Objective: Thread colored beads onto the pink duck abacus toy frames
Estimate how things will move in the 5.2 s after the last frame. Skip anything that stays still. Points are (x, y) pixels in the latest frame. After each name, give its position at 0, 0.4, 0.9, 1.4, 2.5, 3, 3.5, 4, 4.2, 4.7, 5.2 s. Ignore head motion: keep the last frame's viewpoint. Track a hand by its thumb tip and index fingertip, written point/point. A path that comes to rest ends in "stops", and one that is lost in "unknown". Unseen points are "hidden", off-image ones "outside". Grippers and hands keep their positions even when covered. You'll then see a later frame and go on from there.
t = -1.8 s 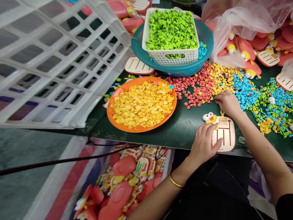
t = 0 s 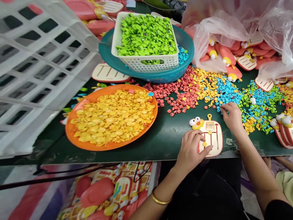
left hand: (209, 146)/(203, 142) (210, 147)/(204, 143) (212, 147)/(204, 144) (211, 147)/(210, 133) (210, 147)/(208, 133) (214, 153)/(210, 134) (214, 153)/(211, 139) (214, 153)/(207, 140) (214, 153)/(206, 140) (214, 150)/(207, 133) (216, 148)/(210, 132)
right hand: (220, 109)/(215, 109) (212, 105)/(207, 106) (217, 130)/(216, 131) (218, 125)/(215, 125) (220, 123)/(215, 123) (213, 116)/(210, 115) (216, 136)/(208, 134) (220, 128)/(213, 126) (220, 127)/(214, 126) (223, 121)/(221, 122) (218, 128)/(213, 126)

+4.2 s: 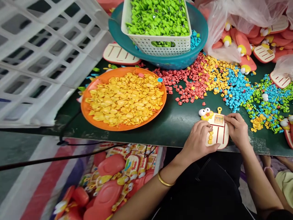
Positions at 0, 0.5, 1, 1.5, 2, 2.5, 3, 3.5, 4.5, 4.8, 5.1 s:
left hand: (219, 144)/(213, 131) (220, 141)/(215, 125) (222, 140)/(217, 124) (222, 139)/(229, 128) (222, 138)/(220, 129) (221, 139)/(226, 127) (220, 137)/(227, 127) (220, 138)/(227, 132) (225, 141)/(221, 131) (226, 139)/(226, 126) (228, 142)/(224, 127)
right hand: (228, 119)/(222, 119) (231, 115)/(229, 115) (226, 121)/(221, 119) (232, 110)/(228, 110) (226, 124)/(219, 124) (228, 119)/(222, 116) (233, 114)/(228, 113) (231, 117)/(226, 116) (229, 129)/(220, 127) (239, 109)/(236, 109) (227, 118)/(223, 117)

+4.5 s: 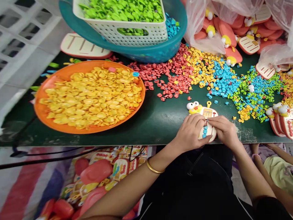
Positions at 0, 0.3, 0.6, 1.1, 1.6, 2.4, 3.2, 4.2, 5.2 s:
left hand: (212, 135)/(208, 126) (213, 134)/(213, 120) (215, 136)/(210, 122) (214, 134)/(209, 121) (213, 136)/(209, 122) (215, 136)/(208, 122) (215, 135)/(215, 115) (215, 135)/(214, 116) (217, 135)/(215, 114)
right hand: (216, 123)/(207, 122) (225, 103)/(223, 103) (214, 113)/(209, 112) (215, 113)/(211, 112) (218, 110)/(213, 108) (215, 117)/(207, 114) (224, 105)/(217, 104) (233, 108)/(228, 107) (224, 116)/(219, 115)

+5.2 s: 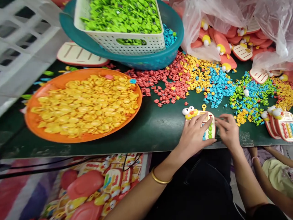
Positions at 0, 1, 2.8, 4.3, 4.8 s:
pink and cream duck abacus toy: (228, 62) (228, 62) (235, 53) (197, 135) (197, 135)
left hand: (215, 139)/(213, 118) (201, 128)/(199, 118) unknown
right hand: (221, 121)/(216, 119) (235, 116)/(233, 117) (242, 65)/(239, 64) (181, 100)/(176, 98) (197, 104)/(196, 103)

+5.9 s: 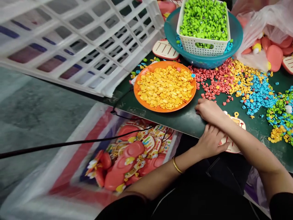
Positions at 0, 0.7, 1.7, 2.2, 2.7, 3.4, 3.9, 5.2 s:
left hand: (231, 144)/(229, 131) (239, 107)/(238, 108) (227, 135)/(225, 128) (227, 136)/(228, 128) (228, 134)/(223, 131) (228, 136)/(225, 134) stops
right hand: (199, 110)/(197, 111) (246, 125)/(241, 122) (240, 134)/(235, 128) (226, 103)/(223, 104) (241, 123)/(236, 119) (243, 133)/(235, 128) (242, 133)/(238, 129) (238, 132)/(237, 130)

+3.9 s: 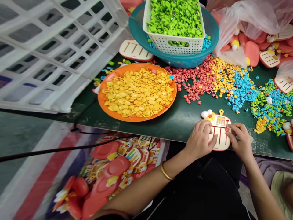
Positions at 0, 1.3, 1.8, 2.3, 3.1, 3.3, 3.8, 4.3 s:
pink and cream duck abacus toy: (218, 132) (218, 132) (218, 126) (216, 123) (219, 128) (220, 129) (217, 133) (217, 133)
left hand: (216, 135)/(212, 134) (218, 135)/(214, 135) (216, 131)/(213, 131) (214, 127)/(210, 126) (216, 132)/(213, 132) (216, 132)/(214, 132) (205, 117)/(210, 109) unknown
right hand: (229, 131)/(225, 128) (225, 130)/(224, 129) (224, 119)/(222, 113) (228, 105)/(229, 102) (226, 116)/(223, 114) (226, 117)/(222, 118) (212, 126)/(205, 120) (228, 99)/(225, 99)

